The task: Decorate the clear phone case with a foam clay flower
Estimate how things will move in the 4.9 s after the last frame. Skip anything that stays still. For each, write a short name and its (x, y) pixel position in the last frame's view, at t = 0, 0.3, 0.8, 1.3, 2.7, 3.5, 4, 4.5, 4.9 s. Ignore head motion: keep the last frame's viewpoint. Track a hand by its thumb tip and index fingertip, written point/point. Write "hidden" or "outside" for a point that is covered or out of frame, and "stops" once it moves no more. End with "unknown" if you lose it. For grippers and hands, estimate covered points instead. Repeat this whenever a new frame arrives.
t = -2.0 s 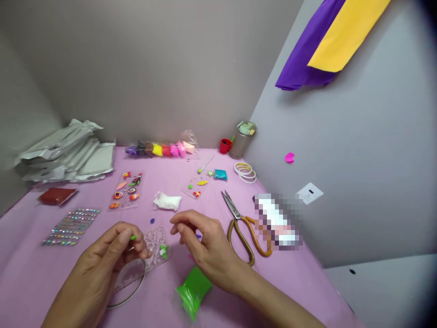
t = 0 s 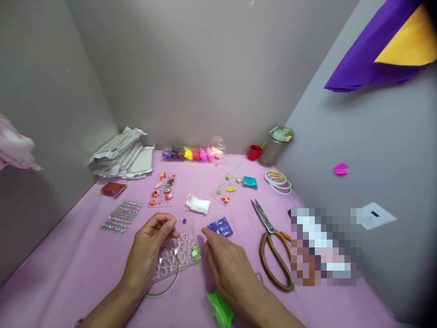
clear phone case: (176, 254) (174, 250) (176, 262) (184, 240) (185, 242) (186, 240) (186, 237) (185, 231) (185, 228)
small green clay petal: hidden hidden (181, 233) (187, 242) (191, 246) (193, 252) (199, 257) (200, 253) (200, 249)
left hand: (176, 218)/(173, 224) (176, 218)/(177, 222) (186, 233)/(181, 231) (189, 242)/(186, 242) (190, 249)/(189, 246) (191, 250)/(192, 254) (195, 253)/(203, 257) (193, 250)/(200, 253) (192, 248)/(198, 251)
right hand: (212, 250)/(201, 231) (201, 238)/(197, 228) (196, 244)/(197, 248) (212, 231)/(212, 236) (214, 233)/(212, 237) (215, 233)/(216, 238) (214, 233)/(213, 237) (214, 234)/(217, 234) (214, 235)/(217, 236)

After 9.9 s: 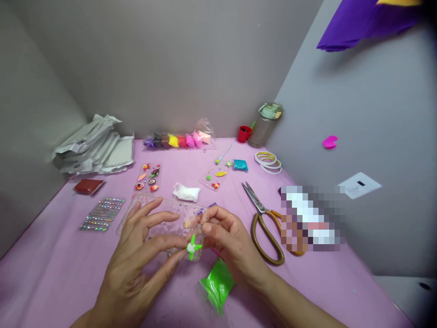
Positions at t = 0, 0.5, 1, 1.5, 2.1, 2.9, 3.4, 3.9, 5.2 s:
clear phone case: (163, 226) (162, 226) (162, 227) (161, 227) (162, 227) (159, 275) (183, 256) (168, 269) (164, 274)
small green clay petal: (187, 247) (186, 246) (185, 247) (184, 246) (186, 247) (196, 271) hidden hidden hidden
left hand: (172, 244)/(187, 245) (170, 243)/(183, 242) (175, 240)/(178, 224) (175, 240)/(179, 225) (177, 240)/(182, 224) (156, 225)/(151, 197) (161, 224)/(162, 215) (152, 234)/(165, 234) (153, 237)/(165, 239)
right hand: (201, 225)/(205, 225) (202, 225)/(204, 225) (201, 226)/(205, 225) (200, 226)/(204, 226) (200, 227)/(203, 226) (198, 236)/(195, 232) (201, 232)/(196, 222) (180, 268)/(185, 247) (178, 273)/(181, 253)

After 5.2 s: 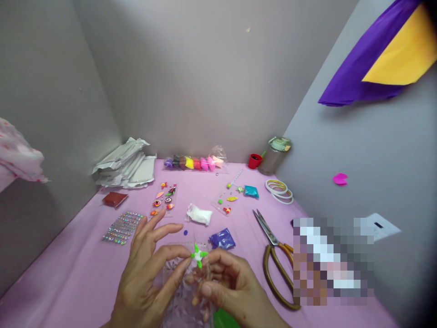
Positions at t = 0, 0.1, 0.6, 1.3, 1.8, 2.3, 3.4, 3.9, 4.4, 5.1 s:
clear phone case: (186, 293) (187, 293) (187, 294) (185, 294) (187, 294) (186, 295) (189, 305) (197, 306) stops
left hand: (175, 255)/(187, 259) (175, 255)/(186, 258) (176, 255)/(187, 259) (175, 256)/(188, 260) (173, 255)/(186, 259) (175, 256)/(187, 259) (176, 255)/(188, 259) (182, 265)/(192, 273) (182, 273)/(193, 279) (179, 270)/(189, 275)
right hand: (201, 294)/(200, 275) (202, 292)/(200, 276) (202, 293)/(200, 276) (201, 292)/(199, 278) (202, 291)/(201, 277) (201, 296)/(200, 279) (205, 286)/(195, 260) (205, 285)/(194, 261) (203, 291)/(192, 266) (206, 284)/(195, 263)

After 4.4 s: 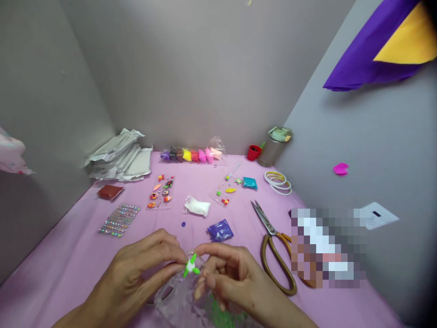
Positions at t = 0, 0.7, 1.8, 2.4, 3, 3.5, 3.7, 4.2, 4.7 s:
left hand: (179, 264)/(189, 270) (175, 261)/(185, 266) (183, 257)/(186, 265) (184, 257)/(186, 266) (178, 264)/(190, 272) (177, 263)/(188, 272) (179, 260)/(187, 271) (185, 256)/(185, 264) (184, 251)/(187, 238)
right hand: (200, 282)/(189, 257) (203, 275)/(192, 254) (201, 279)/(191, 254) (201, 278)/(191, 253) (200, 280)/(191, 255) (201, 278)/(191, 255) (201, 280)/(191, 254) (201, 279)/(191, 254) (204, 270)/(196, 247)

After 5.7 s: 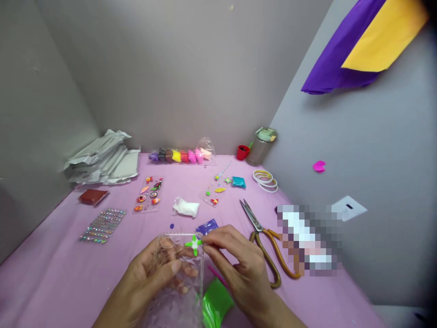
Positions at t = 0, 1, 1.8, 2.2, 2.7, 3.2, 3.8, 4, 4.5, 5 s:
clear phone case: (176, 285) (178, 286) (183, 288) (183, 287) (183, 288) (182, 286) (191, 286) (191, 288) (191, 291) (191, 292)
left hand: (185, 256)/(177, 265) (188, 259)/(183, 264) (192, 260)/(186, 269) (191, 261)/(185, 270) (192, 262)/(185, 270) (186, 257)/(181, 262) (168, 245)/(170, 238) (167, 249)/(168, 252) stops
right hand: (206, 247)/(199, 246) (208, 247)/(205, 246) (202, 245)/(201, 248) (203, 242)/(200, 250) (202, 242)/(199, 249) (200, 248)/(199, 240) (193, 255)/(191, 251) (193, 259)/(191, 259) (193, 262)/(189, 265) (192, 262)/(189, 265)

